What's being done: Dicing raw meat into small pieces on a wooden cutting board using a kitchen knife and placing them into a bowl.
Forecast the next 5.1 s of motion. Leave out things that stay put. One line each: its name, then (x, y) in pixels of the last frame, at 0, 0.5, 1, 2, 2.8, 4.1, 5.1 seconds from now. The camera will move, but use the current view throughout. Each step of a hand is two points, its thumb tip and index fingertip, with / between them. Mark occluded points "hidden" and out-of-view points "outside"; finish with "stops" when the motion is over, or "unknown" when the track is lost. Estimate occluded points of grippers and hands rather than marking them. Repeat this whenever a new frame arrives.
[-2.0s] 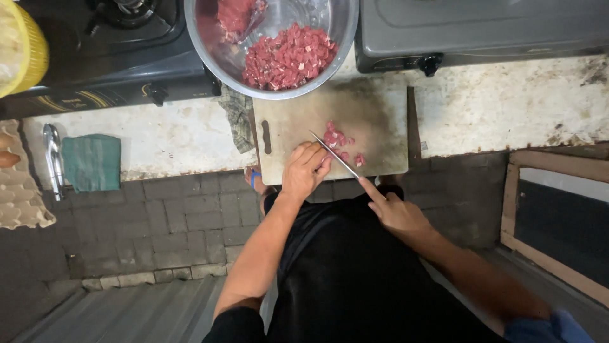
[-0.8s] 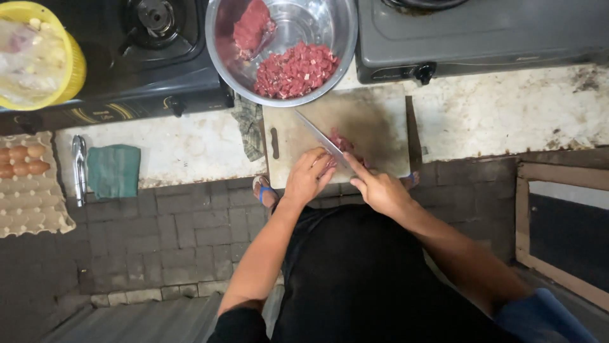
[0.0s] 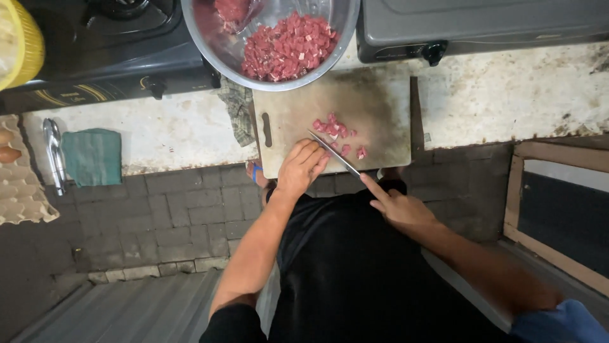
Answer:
kitchen knife: (342, 159) (314, 138) (317, 137) (356, 129) (351, 140) (354, 147) (343, 131)
left hand: (328, 155)/(325, 150) (326, 154)/(323, 148) (329, 156)/(326, 149) (350, 143)/(348, 138) (345, 142)/(345, 137) (345, 140)/(343, 135) (341, 148)/(338, 138)
right hand: (374, 205)/(364, 174) (341, 184)/(330, 153) (344, 181)/(333, 153) (376, 175)/(373, 147) (381, 187)/(373, 158) (377, 198)/(370, 166) (368, 177)/(363, 143)

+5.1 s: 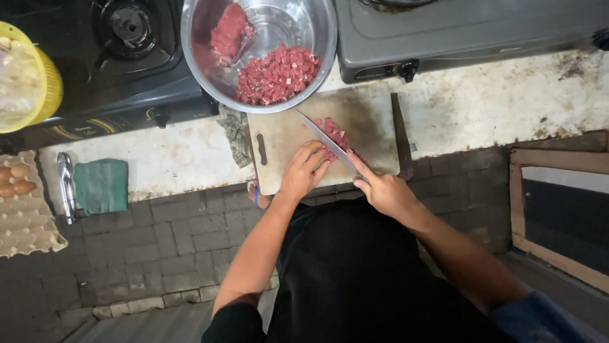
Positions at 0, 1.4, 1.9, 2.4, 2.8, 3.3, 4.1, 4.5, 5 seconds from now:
kitchen knife: (330, 144) (314, 138) (317, 135) (326, 154) (329, 155) (325, 144) (351, 159) (396, 176) (368, 163)
small batch of diced meat: (335, 134) (335, 134) (335, 134) (335, 134) (335, 134) (335, 134) (335, 132) (338, 141) (347, 146)
left hand: (331, 160)/(326, 151) (325, 152)/(324, 147) (321, 159)/(324, 154) (319, 158)/(320, 156) (319, 155)/(320, 152) (322, 149)/(324, 148) (365, 184)/(370, 165) (336, 156)/(338, 130) (348, 135)/(333, 114)
right hand: (357, 185)/(350, 154) (339, 182)/(329, 152) (339, 174)/(328, 146) (357, 193)/(346, 166) (356, 195)/(344, 165) (353, 184)/(343, 157) (376, 192)/(380, 166) (427, 213)/(429, 185) (385, 188)/(378, 177)

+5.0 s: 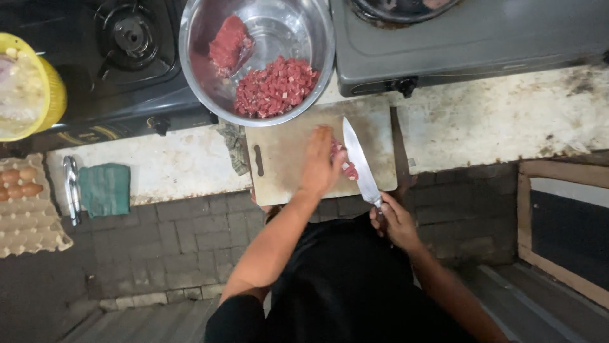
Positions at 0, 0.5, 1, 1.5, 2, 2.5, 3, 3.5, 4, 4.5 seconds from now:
kitchen knife: (365, 178) (341, 175) (333, 157) (380, 162) (393, 175) (392, 167) (391, 165) (398, 170) (405, 165) (453, 162)
small batch of diced meat: (344, 162) (342, 153) (317, 129) (313, 66) hidden hidden hidden hidden hidden hidden
large chunk of raw meat: (229, 45) (229, 45) (229, 45) (229, 45) (229, 45) (229, 45) (236, 35) (228, 36) (243, 42) (217, 33)
left hand: (345, 151)/(331, 129) (348, 152)/(338, 135) (326, 123)/(310, 106) (317, 59)/(320, 53) (317, 64)/(320, 54) (317, 73)/(317, 55) (233, 33)/(222, 25) (232, 36)/(221, 32) (258, 56)/(229, 54) (201, 20)/(209, 41)
right hand: (382, 204)/(375, 192) (347, 199)/(345, 183) (342, 211)/(344, 182) (398, 207)/(393, 186) (404, 217)/(403, 195) (406, 210)/(403, 190) (405, 206)/(404, 185) (409, 213)/(410, 192) (427, 208)/(424, 186) (473, 208)/(469, 186)

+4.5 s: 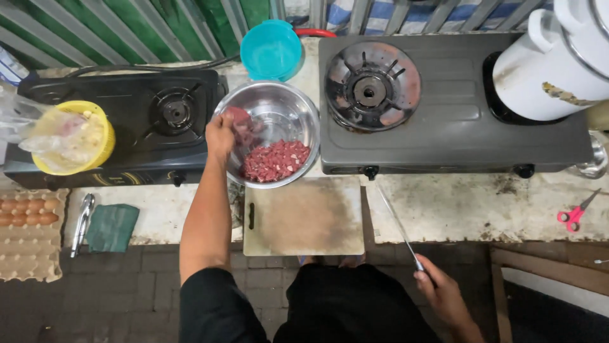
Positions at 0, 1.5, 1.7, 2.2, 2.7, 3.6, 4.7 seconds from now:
kitchen knife: (404, 235) (316, 232) (319, 230) (315, 232) (296, 219) (318, 236) (347, 250)
large chunk of raw meat: (238, 123) (302, 213) (302, 214) stops
small fatty chunk of raw meat: hidden hidden hidden hidden hidden (308, 242) (246, 129)
left hand: (229, 114)/(232, 128) (303, 236)/(301, 229) (302, 237)/(300, 230) (305, 237)/(301, 227) (304, 235)/(300, 227) (302, 236)/(299, 229) (225, 132)/(231, 129)
right hand: (419, 276)/(417, 257) (341, 265)/(334, 245) (343, 265)/(338, 245) (345, 263)/(335, 243) (318, 246)/(308, 229) (342, 271)/(332, 251) (368, 291)/(366, 264)

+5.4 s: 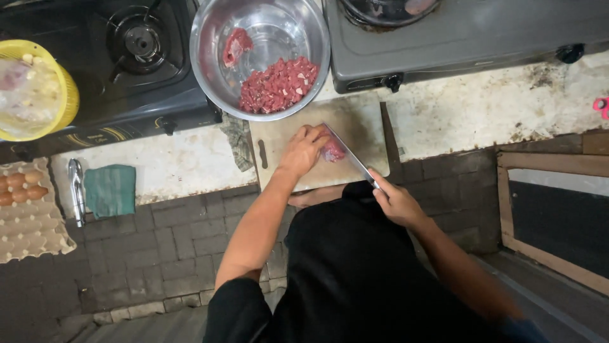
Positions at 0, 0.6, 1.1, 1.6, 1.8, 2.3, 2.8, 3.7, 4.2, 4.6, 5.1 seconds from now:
kitchen knife: (355, 160) (345, 169) (345, 172) (344, 164) (341, 166) (336, 164) (345, 170) (335, 167) (336, 164) (380, 192) (381, 179)
large chunk of raw meat: (331, 147) (314, 162) (314, 160) (318, 160) (318, 161) (317, 160) (320, 161) (315, 156) (313, 158) (291, 152) (288, 154)
left hand: (321, 145)/(328, 139) (317, 173)/(316, 170) (324, 166)/(320, 158) (327, 166)/(321, 157) (327, 165)/(321, 155) (328, 164)/(322, 154) (326, 162)/(324, 155) (320, 154)/(317, 151) (314, 155)/(311, 153) (287, 152)/(284, 152) (314, 141)/(316, 136)
right hand: (376, 194)/(369, 170) (373, 202)/(365, 180) (375, 203)/(365, 182) (373, 200)/(364, 177) (370, 201)/(361, 177) (366, 198)/(355, 175) (371, 205)/(365, 180) (353, 182)/(360, 198) (356, 193)/(363, 189) (401, 219)/(410, 220) (391, 214)/(393, 204)

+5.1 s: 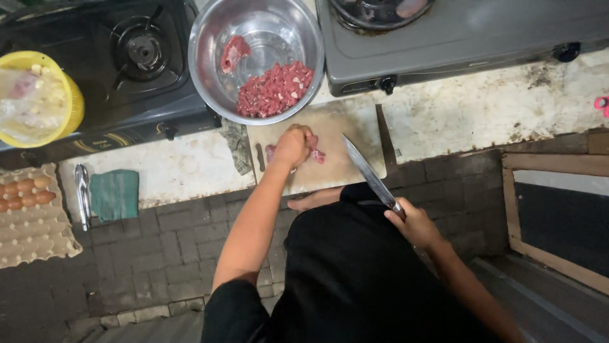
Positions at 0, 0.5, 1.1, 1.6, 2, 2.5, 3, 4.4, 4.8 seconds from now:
kitchen knife: (375, 181) (379, 178) (374, 179) (372, 183) (372, 182) (358, 174) (362, 175) (365, 168) (360, 173)
thin slice of raw meat: (314, 148) (326, 146) (338, 158) (334, 153) (331, 157) (329, 162) (327, 161) (326, 156) (321, 155)
left hand: (308, 145)/(310, 140) (334, 155)/(330, 159) (330, 151)/(336, 146) (338, 170)/(338, 159) (340, 179)/(335, 160) (335, 176)/(325, 161) (338, 168)/(336, 161) stops
right hand: (385, 216)/(387, 206) (387, 212)/(390, 201) (385, 214)/(387, 203) (389, 212)/(390, 204) (391, 206)/(392, 198) (380, 200)/(382, 192) (385, 200)/(387, 189) (386, 197)/(395, 189) (379, 199)/(391, 197)

